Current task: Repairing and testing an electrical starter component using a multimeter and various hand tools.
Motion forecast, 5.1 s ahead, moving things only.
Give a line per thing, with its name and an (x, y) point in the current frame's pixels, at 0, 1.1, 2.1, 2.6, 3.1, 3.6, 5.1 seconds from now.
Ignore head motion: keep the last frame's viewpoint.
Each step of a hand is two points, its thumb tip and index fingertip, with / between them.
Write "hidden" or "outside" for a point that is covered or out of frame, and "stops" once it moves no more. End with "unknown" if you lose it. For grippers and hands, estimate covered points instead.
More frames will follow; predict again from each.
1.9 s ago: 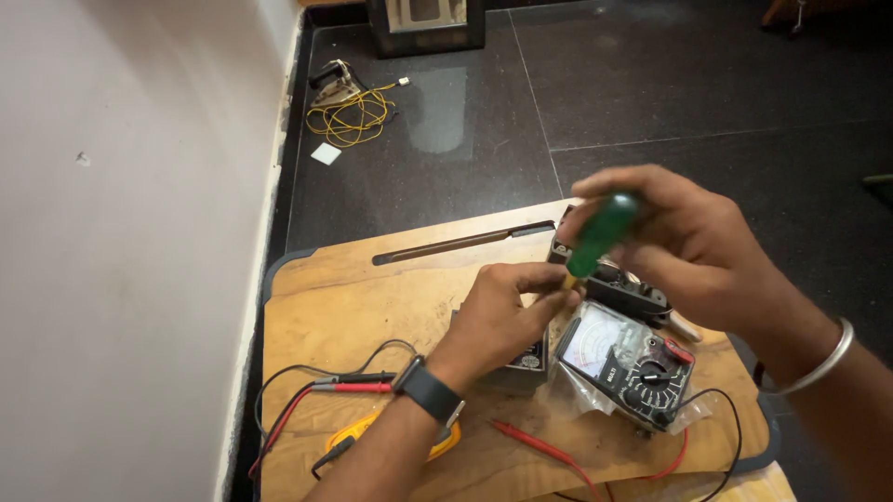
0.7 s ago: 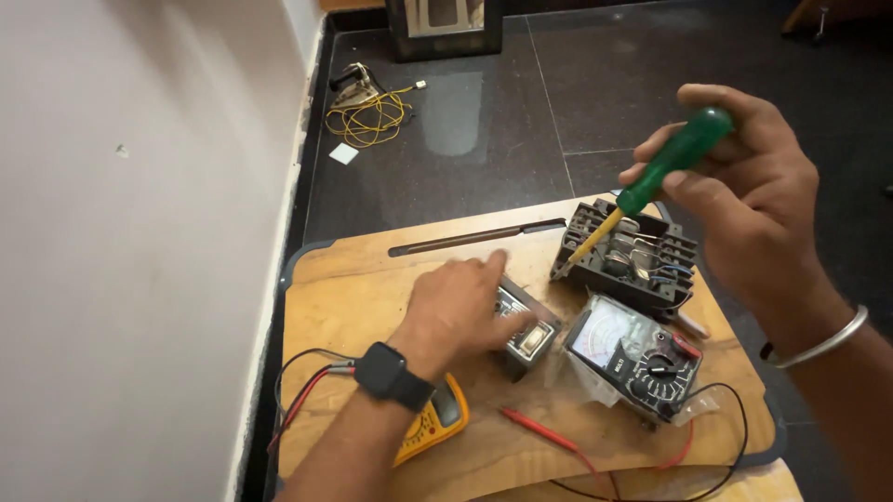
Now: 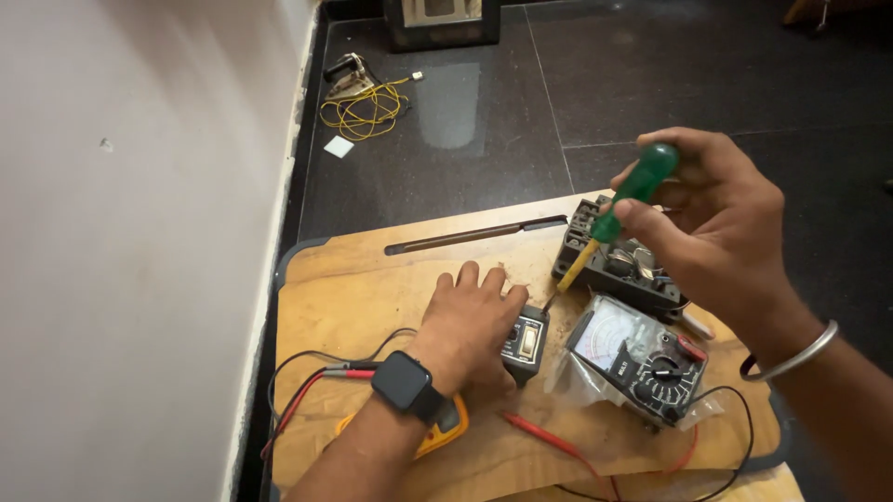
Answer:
green-handled screwdriver with yellow shaft: (610, 223) (591, 228) (602, 227) (589, 219) (648, 223) (631, 254) (534, 203)
small black starter box with label and switch: (513, 339) (523, 337) (527, 331) (526, 326) (530, 333) stops
left hand: (502, 392)/(516, 298) (528, 390)/(511, 301) (532, 389)/(512, 296) (524, 364)/(511, 295) (528, 386)/(510, 296) stops
right hand: (621, 204)/(637, 147) (592, 203)/(606, 174) (674, 135)/(634, 179) (660, 136)/(628, 197) (718, 202)/(699, 207) (725, 199)/(699, 214) (577, 126)/(566, 158)

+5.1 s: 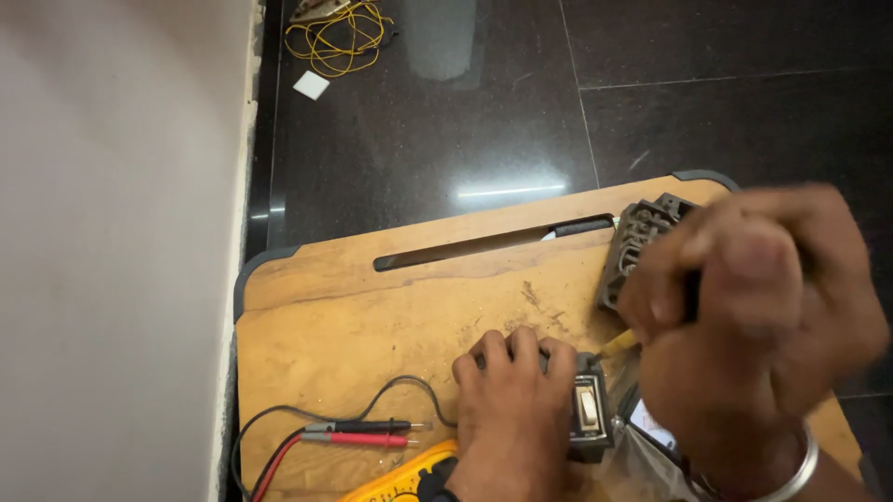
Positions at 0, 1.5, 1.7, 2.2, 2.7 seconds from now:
green-handled screwdriver with yellow shaft: (635, 336) (735, 344) (720, 350) (691, 358) (674, 334)
small black starter box with label and switch: (572, 406) (573, 399) (572, 398) (574, 393) (577, 383)
left hand: (566, 473)/(545, 350) (565, 471)/(544, 346) (568, 469)/(545, 345) (576, 469)/(549, 346) (561, 431)/(553, 347)
right hand: (746, 225)/(687, 249) (803, 307)/(812, 332) (856, 342)/(836, 349) outside/(840, 348) (880, 260)/(809, 312)

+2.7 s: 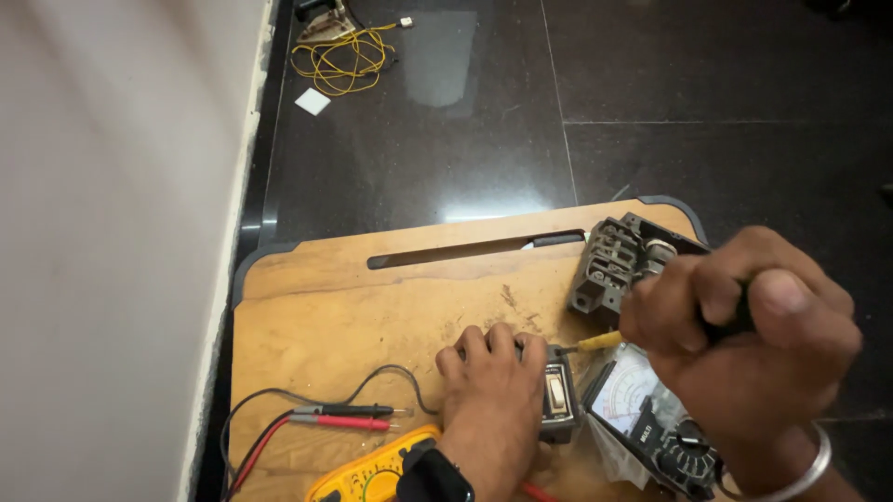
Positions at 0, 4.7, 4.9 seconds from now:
green-handled screwdriver with yellow shaft: (621, 336) hidden (687, 363)
left hand: (527, 436)/(524, 357) (545, 459)/(524, 355) (547, 457)/(526, 350)

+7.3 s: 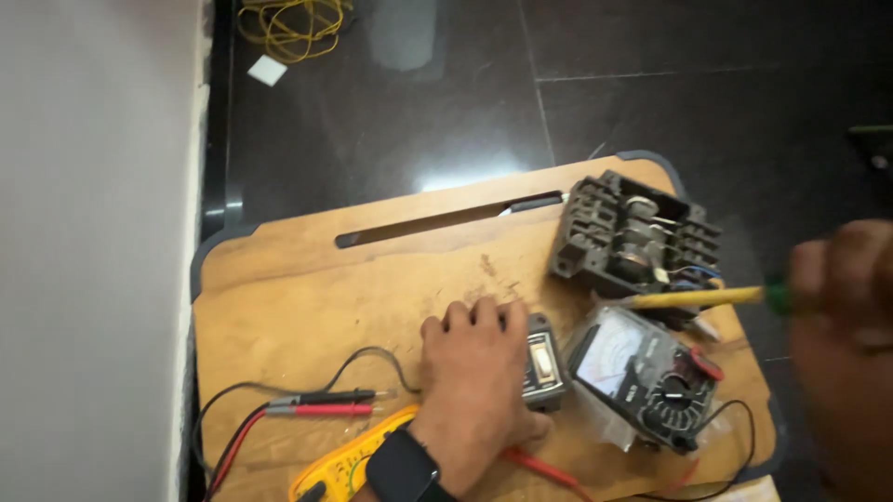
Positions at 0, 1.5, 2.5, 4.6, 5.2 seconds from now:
green-handled screwdriver with yellow shaft: (746, 296) (639, 303) (636, 318) (611, 295) (622, 283)
small black starter box with label and switch: (527, 361) (539, 412) stops
pliers with pale pink handles: (703, 328) (703, 328) (724, 349) (731, 300) (857, 322)
open black starter housing with coils and terminals: (636, 245) (636, 245) (653, 252) (739, 245) (739, 245)
left hand: (534, 435)/(514, 313) (679, 326)/(664, 269) (677, 347)/(665, 286) (653, 309)/(647, 271) (659, 313)/(645, 269)
right hand: outside/(889, 340) (753, 291)/(746, 278) (731, 349)/(703, 320) (753, 371)/(743, 257) (859, 398)/(853, 338)

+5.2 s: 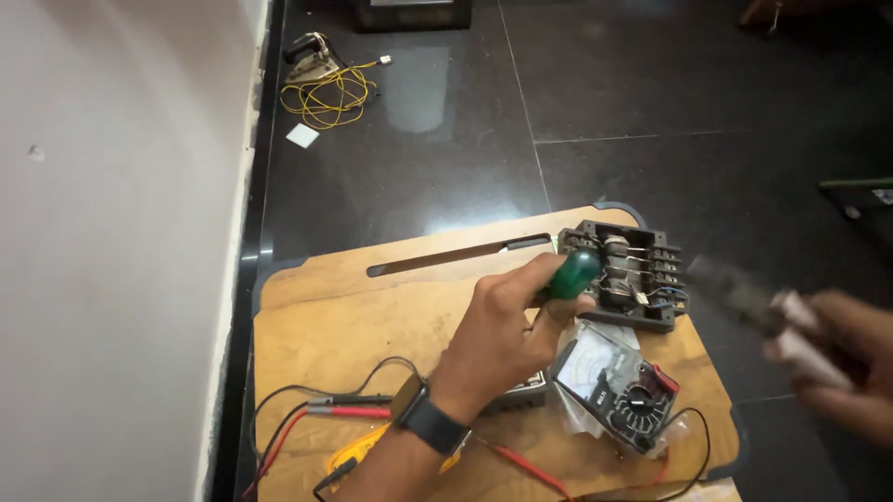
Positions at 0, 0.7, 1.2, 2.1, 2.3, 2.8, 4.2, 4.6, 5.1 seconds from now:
green-handled screwdriver with yellow shaft: (565, 282) (568, 281) (587, 287) (558, 291) (557, 294) (688, 285) (634, 340) (592, 360) (573, 361)
small black starter box with label and switch: (513, 390) (513, 390) (513, 390) (521, 357) (519, 355) (522, 360) (504, 334) (505, 336) (513, 351)
pliers with pale pink handles: (779, 321) (683, 387) (715, 433) stops
left hand: (589, 301)/(581, 272) (598, 297)/(583, 276) (608, 307)/(594, 277) (530, 413)/(504, 329) (529, 411)/(503, 329) (523, 416)/(505, 314) (495, 385)/(479, 300) (498, 388)/(480, 303) (514, 393)/(498, 313)
right hand: (791, 385)/(785, 337) (698, 422)/(692, 386) (656, 304)/(625, 278) (577, 231)/(578, 290) (589, 226)/(614, 280) (807, 209)/(784, 256) (749, 289)/(717, 338) (661, 311)/(645, 352) (580, 347)/(582, 336)

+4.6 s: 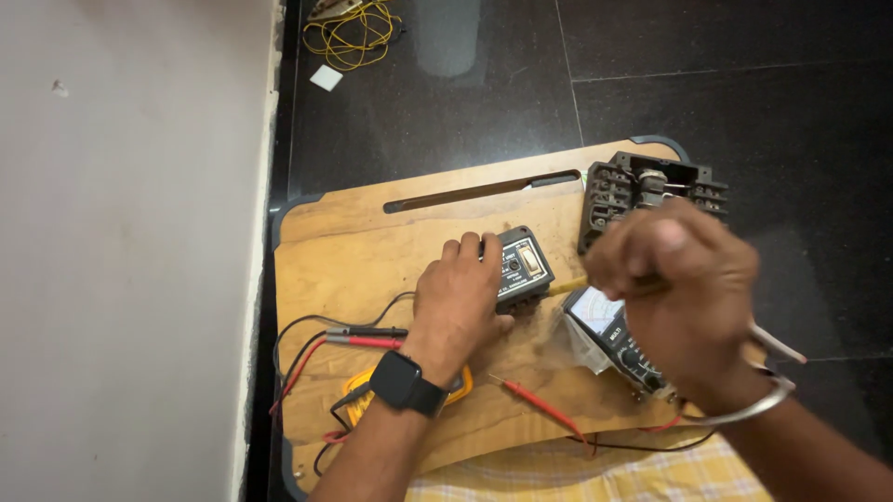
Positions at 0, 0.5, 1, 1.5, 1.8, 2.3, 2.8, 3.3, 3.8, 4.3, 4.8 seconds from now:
green-handled screwdriver with yellow shaft: (589, 282) (564, 277) (572, 262) (610, 258) (583, 266) (588, 274) (574, 277) (557, 263) stops
small black starter box with label and switch: (512, 271) (518, 279) (497, 295) (510, 294) (508, 296) (501, 295) (503, 301) stops
left hand: (505, 324)/(489, 240) (519, 328)/(505, 247) (582, 297)/(563, 267) (581, 290)/(583, 268) (576, 300)/(574, 273) (578, 302)/(571, 277) (562, 306)/(563, 286) (548, 295)/(554, 282) (552, 299)/(550, 286) (546, 296)/(547, 282) (542, 306)/(550, 281)
right hand: (663, 229)/(646, 275) (571, 260)/(576, 253) (581, 265)/(579, 206) (575, 288)/(574, 208) (592, 280)/(576, 223) (580, 284)/(581, 226) (558, 284)/(574, 237) (558, 269)/(562, 213) (545, 304)/(538, 222) (571, 288)/(537, 220) (585, 280)/(546, 210)

